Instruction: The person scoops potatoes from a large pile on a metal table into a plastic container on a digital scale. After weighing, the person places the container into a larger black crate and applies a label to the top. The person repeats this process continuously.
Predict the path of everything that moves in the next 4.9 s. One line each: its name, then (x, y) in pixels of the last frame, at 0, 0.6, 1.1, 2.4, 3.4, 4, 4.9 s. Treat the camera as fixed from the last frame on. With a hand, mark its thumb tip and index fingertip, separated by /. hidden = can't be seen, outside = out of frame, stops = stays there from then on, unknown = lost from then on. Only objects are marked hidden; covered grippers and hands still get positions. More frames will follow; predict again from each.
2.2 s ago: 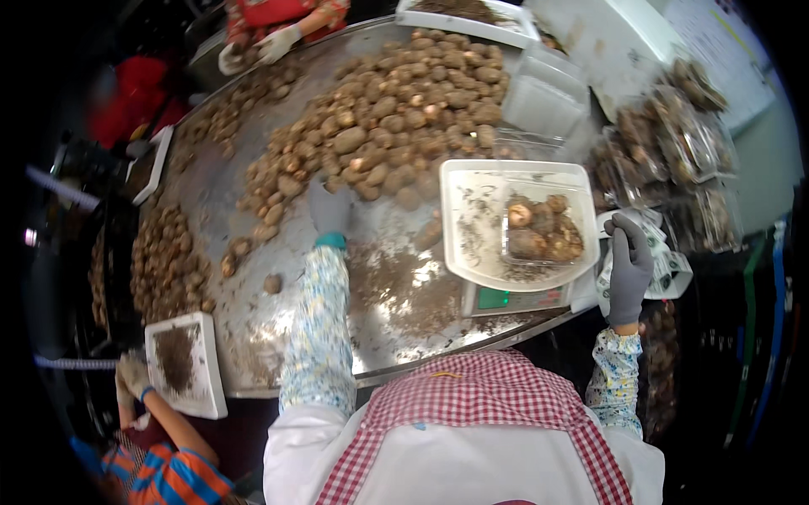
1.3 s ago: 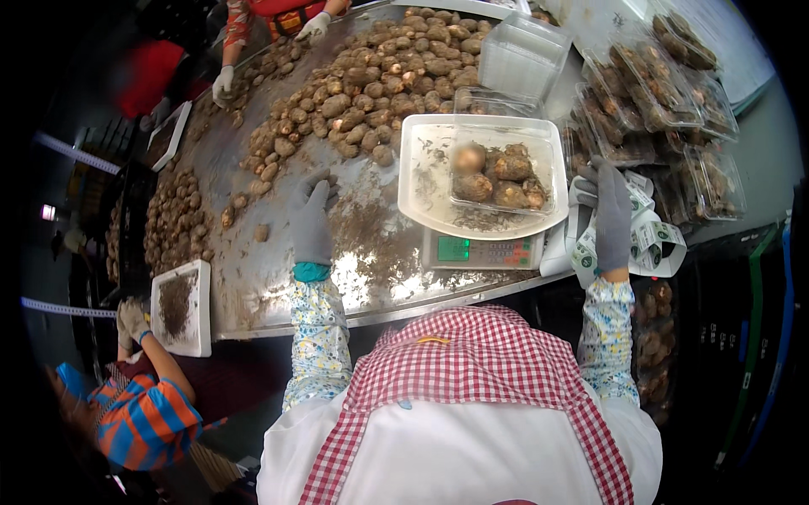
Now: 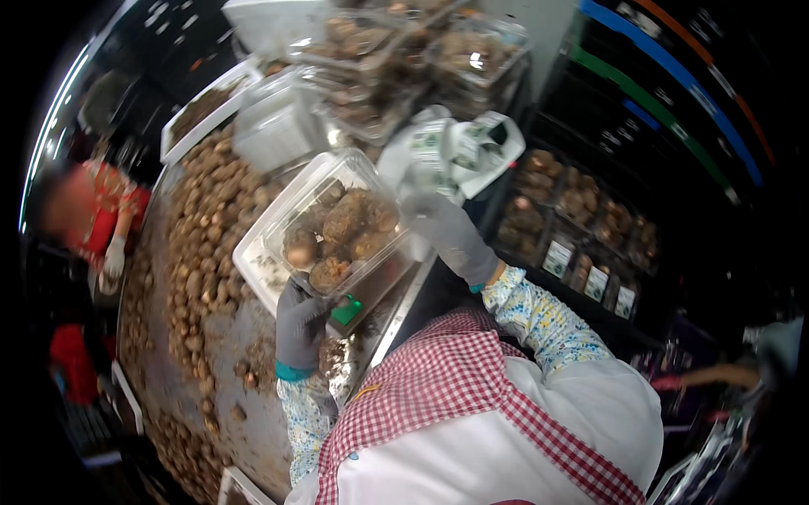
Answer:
clear plastic clamshell container: (341, 230) (584, 262) (579, 212) hidden hidden hidden hidden
clear plastic clamshell container: hidden hidden hidden (270, 126) (314, 244) stops
handful of brown potatoes: hidden hidden hidden hidden hidden (222, 348) (248, 244)
handful of brown potatoes: hidden hidden hidden hidden (232, 302) (239, 316) (293, 227)
left hand: (324, 302)/(317, 263) (512, 232)/(513, 223) (383, 251)/(385, 244) (232, 281)/(212, 283) (226, 326)/(212, 314) (214, 336)/(206, 329) (262, 250)/(252, 243)
right hand: (417, 225)/(405, 202) (602, 257)/(589, 250) (475, 215)/(475, 210) (257, 101)/(263, 98) (238, 298)/(221, 288) (238, 320)/(231, 305) (293, 241)/(277, 215)

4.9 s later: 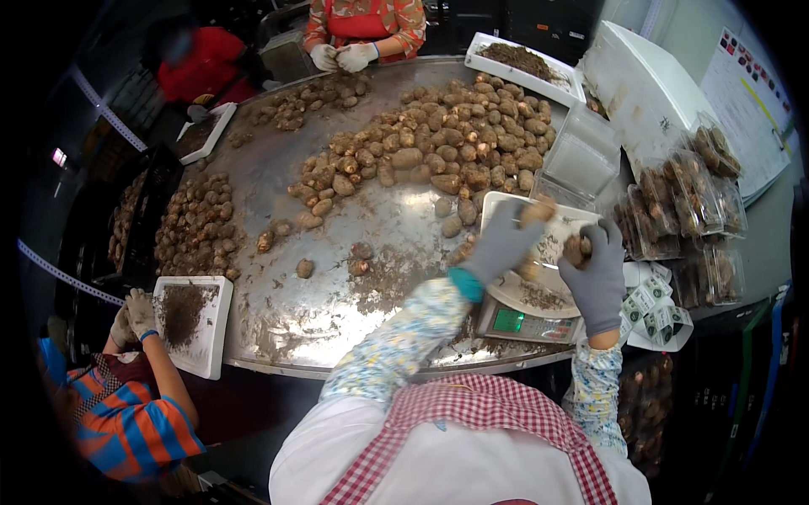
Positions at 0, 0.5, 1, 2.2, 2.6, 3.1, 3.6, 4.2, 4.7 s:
handful of brown potatoes: (536, 215) (549, 269) (549, 269) (549, 269) (549, 269) (549, 269) (549, 269) (549, 269) hidden
handful of brown potatoes: (576, 249) (577, 265) (577, 280) (577, 280) (577, 280) (577, 280) (577, 280) (577, 280) hidden
brown potato: hidden hidden hidden (527, 195) (532, 243) (532, 243) (532, 243) (532, 243) hidden
small brown potato: hidden hidden hidden (365, 252) (365, 252) (365, 252) (365, 252) (363, 252) (540, 266)
left hand: (538, 230)/(522, 210) (444, 177)/(442, 163) (423, 188)/(415, 170) (538, 189)/(539, 169) (513, 201)/(507, 188) (373, 221)/(376, 212) (341, 235)/(347, 231) (360, 253)/(351, 241) (550, 275)/(542, 248)
right hand: (568, 256)/(584, 233) (547, 225)/(555, 204) (501, 268)/(499, 251) (648, 316)/(645, 306) (658, 310)/(653, 303) (639, 294)/(638, 283) (586, 304)/(603, 261) (617, 282)/(625, 264) (624, 291)/(629, 273)

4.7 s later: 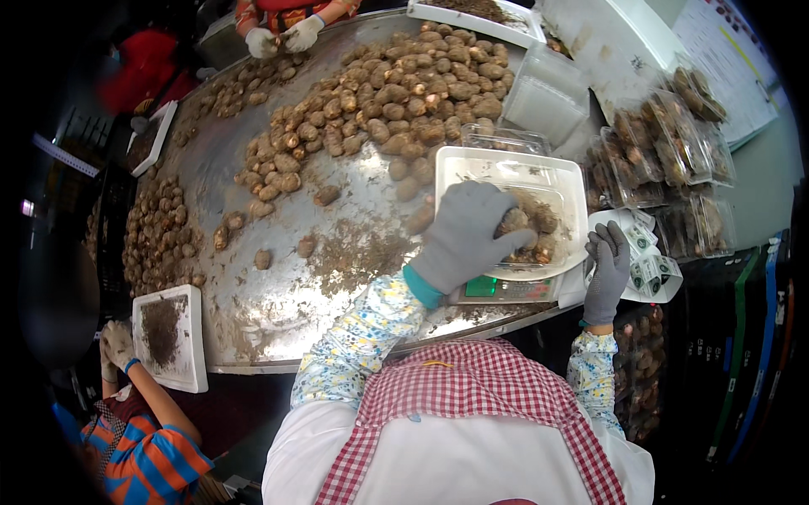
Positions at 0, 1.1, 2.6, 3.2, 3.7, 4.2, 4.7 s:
clear plastic clamshell container: (527, 227) (511, 232) (602, 430) hidden hidden hidden hidden
left hand: (520, 237)/(508, 207) (424, 225)/(421, 203) (631, 350)/(633, 344) (548, 280)/(548, 273) (353, 257)/(355, 251) (397, 152)/(398, 129) (394, 146)/(388, 136)
right hand: (605, 245)/(609, 224) (592, 200)/(576, 183) (625, 436)/(622, 426) (606, 248)/(610, 236) (544, 96)/(546, 99) stops

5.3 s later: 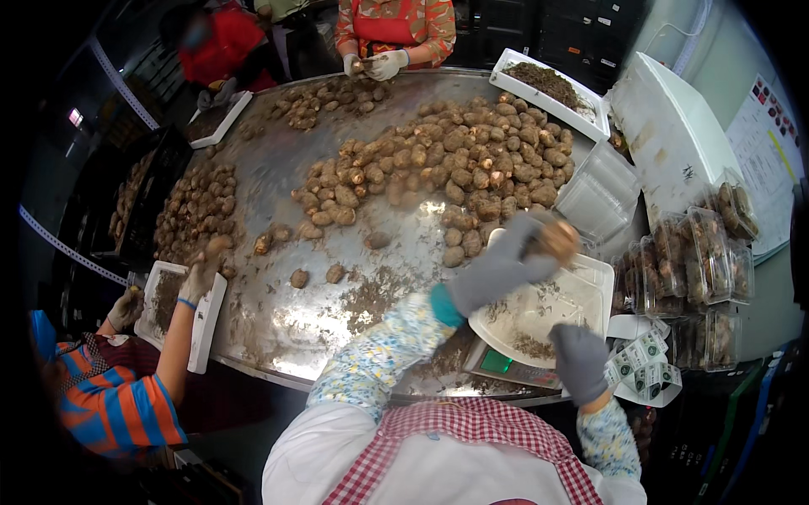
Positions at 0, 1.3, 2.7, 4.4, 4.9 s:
clear plastic clamshell container: (562, 309) (549, 320) stops
handful of brown potatoes: (555, 240) (537, 313) stops
brown potato: (454, 256) (453, 253) (567, 346) (567, 346) (569, 320)
left hand: (545, 265)/(548, 239) (413, 230)/(405, 213) (529, 297)/(526, 266) (325, 264)/(328, 256) (296, 282)/(291, 274)
right hand: (559, 335)/(559, 330) (477, 255)/(461, 232) (583, 352)/(621, 306) (600, 329)/(607, 314) (576, 332)/(587, 303)

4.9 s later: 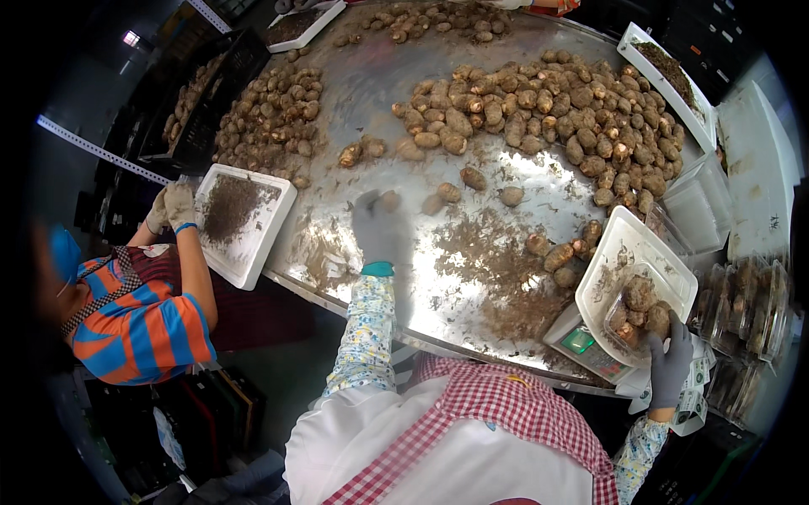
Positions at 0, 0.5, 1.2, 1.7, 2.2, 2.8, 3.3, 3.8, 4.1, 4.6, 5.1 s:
clear plastic clamshell container: (640, 316) (640, 316) (640, 316) (640, 316) (637, 312) (636, 308) (660, 364) outside outside outside outside
long strip of green and white labels: (683, 385) (683, 385) (683, 385) (683, 385) (683, 385) (683, 385) (683, 385) (683, 385) (683, 385) (682, 387) (695, 408)
brown potato: (657, 322) (648, 338) (647, 343) (647, 343) hidden hidden hidden hidden hidden hidden hidden
small brown potato: hidden (480, 212) (618, 319) (618, 319) hidden hidden hidden hidden hidden hidden hidden
left hand: (384, 204)/(378, 195) (491, 217)/(480, 198) (603, 220)/(607, 203) (514, 240)/(519, 224) (604, 300)/(601, 278) (607, 300)/(603, 276) (613, 382)/(635, 362) (640, 464)/(645, 459) (662, 390)/(669, 377) (673, 374)/(688, 336) (647, 387)/(659, 382)
right hand: (655, 335)/(673, 311) (646, 355)/(660, 328) (696, 368)/(700, 357) (726, 292)/(710, 266) (655, 355)/(660, 335) (640, 358)/(642, 346) (669, 436)/(679, 415) outside outside (630, 489)/(637, 483) (661, 461)/(670, 454)

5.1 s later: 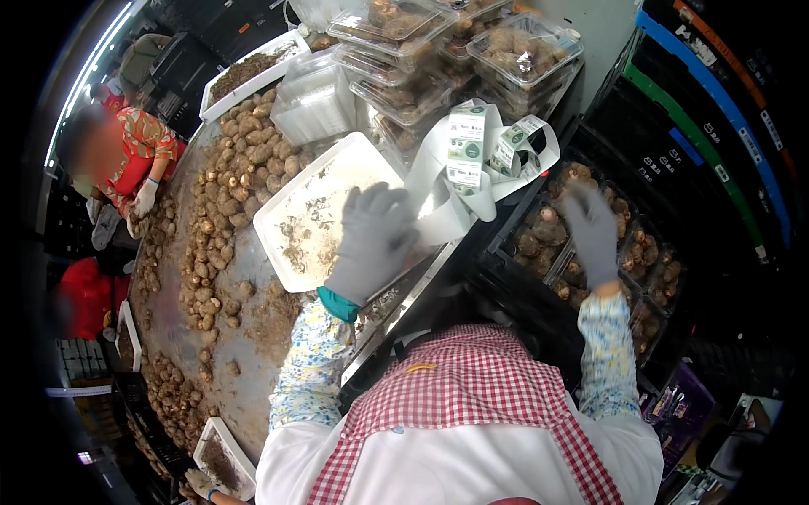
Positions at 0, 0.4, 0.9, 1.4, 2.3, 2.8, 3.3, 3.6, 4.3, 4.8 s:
long strip of green and white labels: (474, 158) (482, 162) (418, 180) (415, 193) (389, 191) (381, 217) (489, 208) (539, 163) (498, 182) (521, 237)
left hand: (409, 233)/(406, 217) (421, 159)/(407, 148) outside outside outside outside outside outside (576, 265)/(564, 232) (528, 230)/(539, 221)
right hand: (568, 201)/(570, 183) (550, 122)/(565, 121) (470, 238)/(486, 220) (518, 183)/(519, 181) (468, 270)/(503, 229) (472, 183)/(479, 183) (741, 132)/(734, 144) (755, 143)/(753, 159) (562, 146)/(577, 143) (527, 146)/(545, 111)

